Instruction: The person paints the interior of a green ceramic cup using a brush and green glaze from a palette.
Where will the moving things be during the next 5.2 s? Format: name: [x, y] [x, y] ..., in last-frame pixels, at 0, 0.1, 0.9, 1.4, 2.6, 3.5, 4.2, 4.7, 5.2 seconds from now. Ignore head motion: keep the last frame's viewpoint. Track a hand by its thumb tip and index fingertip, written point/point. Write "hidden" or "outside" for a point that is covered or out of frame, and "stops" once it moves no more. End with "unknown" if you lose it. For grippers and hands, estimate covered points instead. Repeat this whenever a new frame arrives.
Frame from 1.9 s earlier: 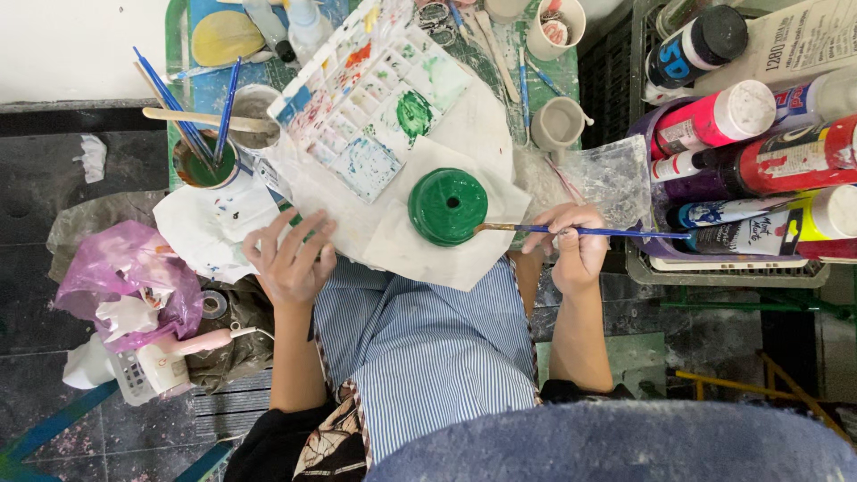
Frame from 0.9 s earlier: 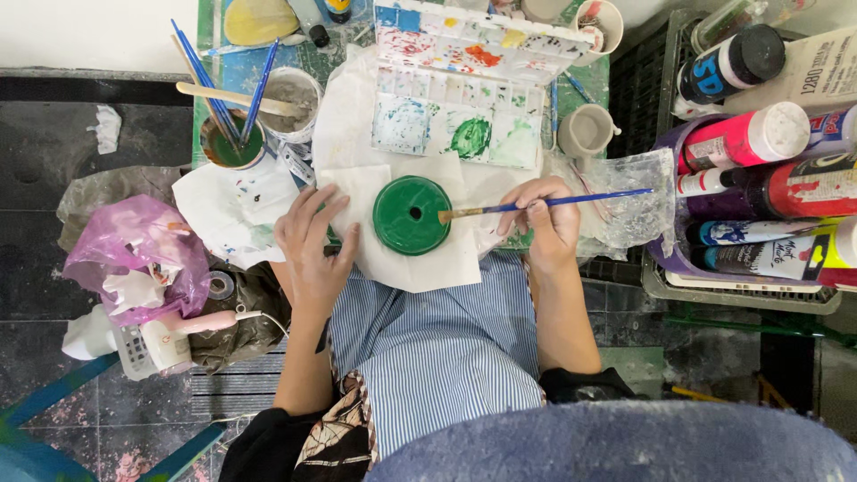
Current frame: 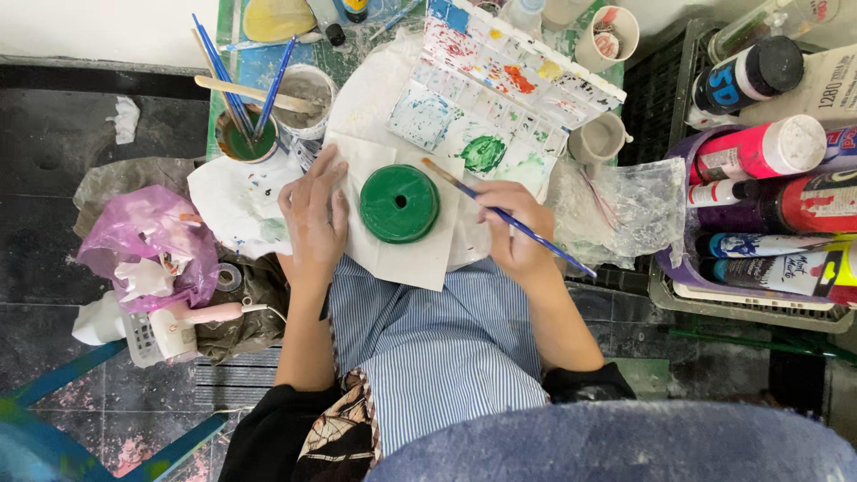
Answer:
blue-handled paintbrush: [509, 218] [500, 216] [498, 285] [489, 256] [506, 273] [515, 268] [523, 259] [492, 235] [488, 245]
right hand: [490, 208]/[486, 203] [482, 208]/[479, 202] [480, 267]/[477, 261] [471, 244]/[463, 234] [494, 267]/[481, 258] [493, 248]/[481, 243] [501, 250]/[488, 235] [476, 222]/[467, 217] [471, 233]/[463, 227]

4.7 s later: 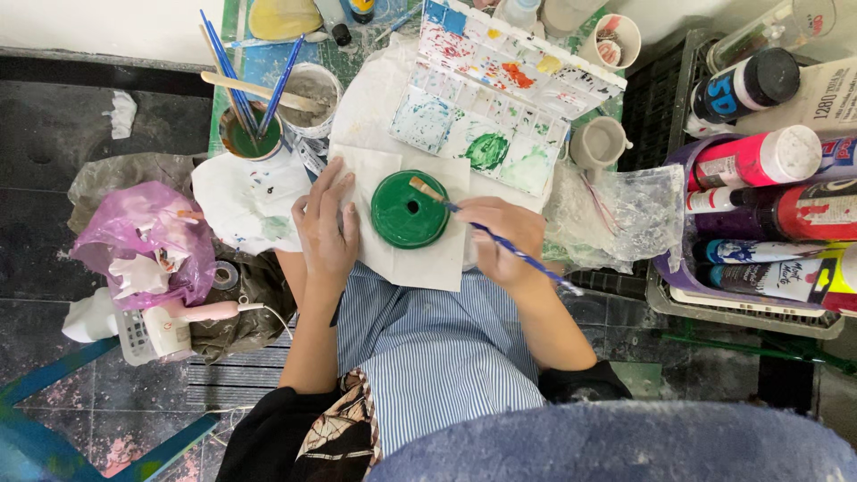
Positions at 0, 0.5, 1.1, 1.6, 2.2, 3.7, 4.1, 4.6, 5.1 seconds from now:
blue-handled paintbrush: [495, 237] [491, 246] [487, 243] [514, 200] [539, 216] [551, 330] [591, 299] [568, 291] [556, 286]
green ceramic cup: [410, 209] [410, 209] [410, 209] [410, 209] [410, 209] [484, 212] [498, 203] [510, 188] [518, 177]
white folding paint palette: [501, 98] [501, 98] [501, 98] [501, 98] [501, 98] [424, 91] [413, 100] [408, 109] [401, 116]
white square paper napkin: [400, 216] [400, 216] [400, 216] [400, 216] [400, 216] [484, 218] [498, 211] [513, 199] [521, 190]
left hand: [350, 205]/[348, 178] [350, 205]/[348, 178] [352, 205]/[349, 179] [351, 206]/[350, 180] [351, 207]/[348, 182] [424, 267]/[421, 260] [410, 265]/[409, 261] [366, 226]/[360, 220] [376, 230]/[358, 221]
right hand: [480, 224]/[470, 219] [475, 234]/[466, 229] [445, 235]/[457, 222] [476, 184]/[475, 205] [529, 195]/[517, 204] [550, 309]/[544, 295] [586, 285]/[577, 275] [566, 281]/[555, 267] [544, 265]/[537, 255]

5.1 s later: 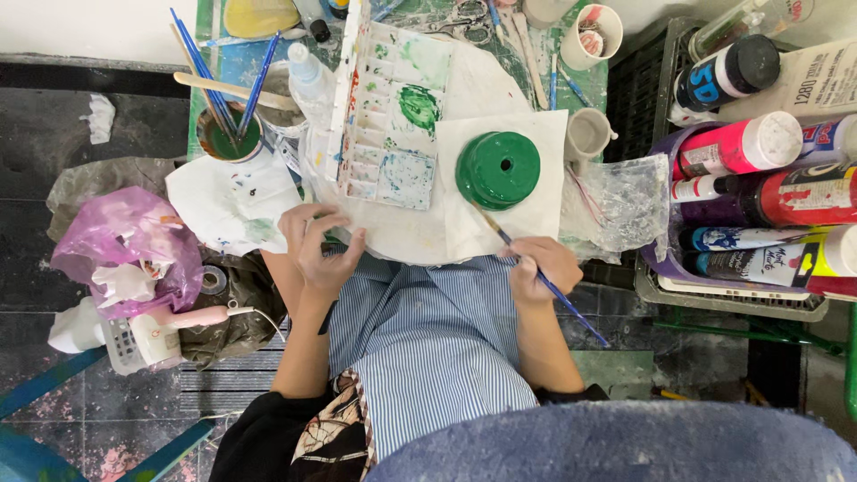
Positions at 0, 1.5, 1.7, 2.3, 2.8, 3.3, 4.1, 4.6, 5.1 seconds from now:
blue-handled paintbrush: [542, 277] [518, 253] [552, 276] [551, 222] [562, 259] [578, 246] [622, 204] [562, 107] [593, 160]
green ceramic cup: [498, 170] [497, 168] [497, 168] [497, 168] [497, 168] [495, 175] [481, 196] [469, 211] [432, 220]
white folding paint palette: [379, 112] [380, 114] [380, 114] [380, 114] [380, 114] [379, 109] [389, 92] [410, 83] [438, 78]
white square paper napkin: [502, 183] [500, 183] [500, 183] [500, 183] [500, 183] [498, 188] [482, 206] [465, 216] [422, 224]
left hand: [361, 229]/[342, 221] [359, 226]/[339, 223] [359, 226]/[338, 222] [356, 225]/[337, 221] [352, 220]/[334, 217] [339, 215]/[325, 211] [333, 236]/[333, 222] [395, 241]/[382, 249] [368, 230]/[354, 212]
right hand: [528, 257]/[523, 247] [497, 219]/[498, 219] [541, 240]/[532, 238] [513, 183]/[516, 195] [534, 240]/[542, 243] [557, 230]/[563, 235] [611, 189]/[607, 187] [531, 88]/[533, 96] [573, 138]/[564, 144]

